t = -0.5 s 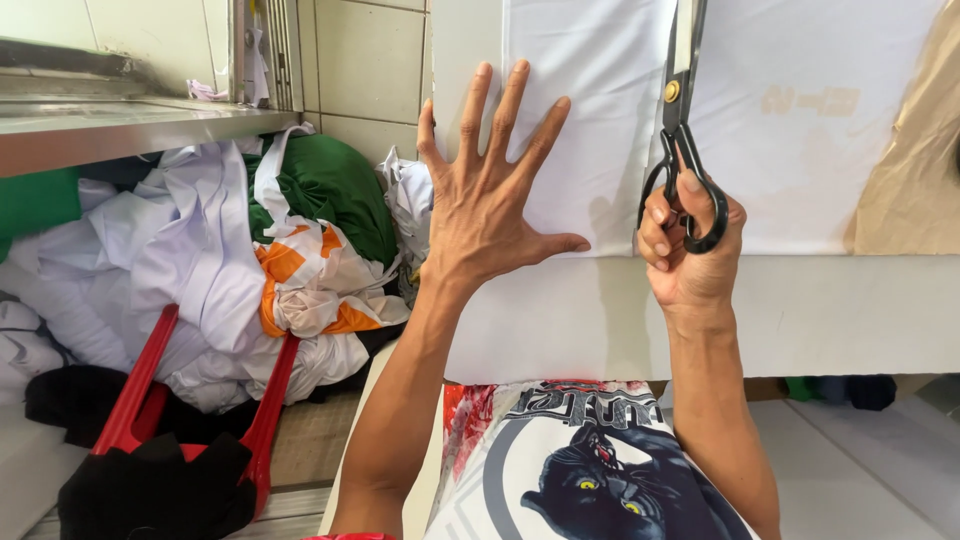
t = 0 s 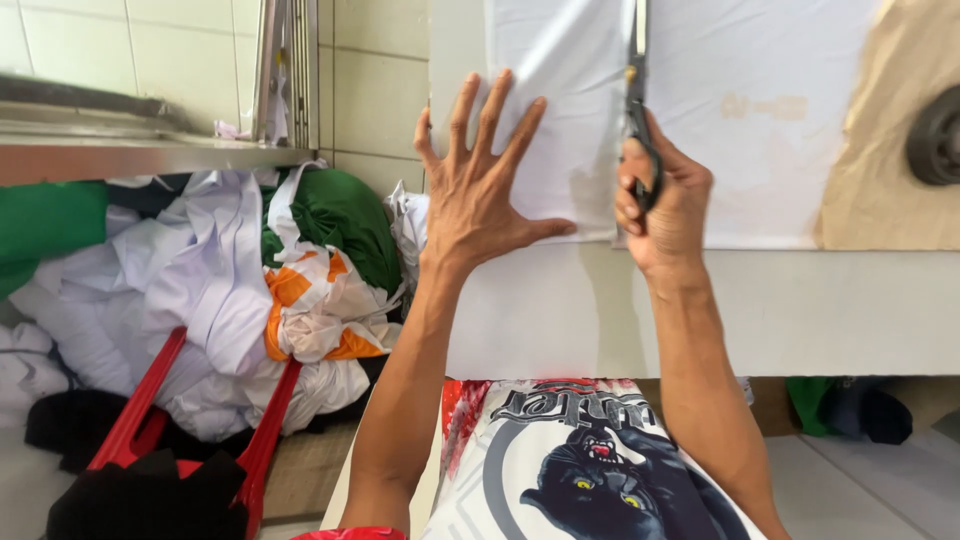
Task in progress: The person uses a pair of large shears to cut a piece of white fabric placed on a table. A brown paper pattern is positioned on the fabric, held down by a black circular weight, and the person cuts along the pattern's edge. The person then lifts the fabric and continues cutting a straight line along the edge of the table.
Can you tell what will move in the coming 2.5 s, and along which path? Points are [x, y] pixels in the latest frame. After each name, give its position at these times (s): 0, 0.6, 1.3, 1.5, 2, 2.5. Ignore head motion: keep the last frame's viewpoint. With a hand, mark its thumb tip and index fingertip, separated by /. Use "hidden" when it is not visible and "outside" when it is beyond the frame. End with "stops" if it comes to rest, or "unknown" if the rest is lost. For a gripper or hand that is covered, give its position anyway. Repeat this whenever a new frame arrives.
large black-handled shears: [636, 87] [681, 292] [890, 432] [882, 440] [889, 437] outside
white fabric offcut strip: [561, 112] [494, 53] [356, 77] [390, 70] hidden hidden
left hand: [583, 231]/[540, 100] [422, 115]/[422, 96] [343, 89]/[328, 81] [405, 93]/[373, 69] [534, 120]/[450, 101] unknown
right hand: [624, 158]/[633, 108] [680, 381]/[708, 322] [853, 485]/[851, 431] [837, 485]/[819, 462] [832, 452]/[875, 443] outside

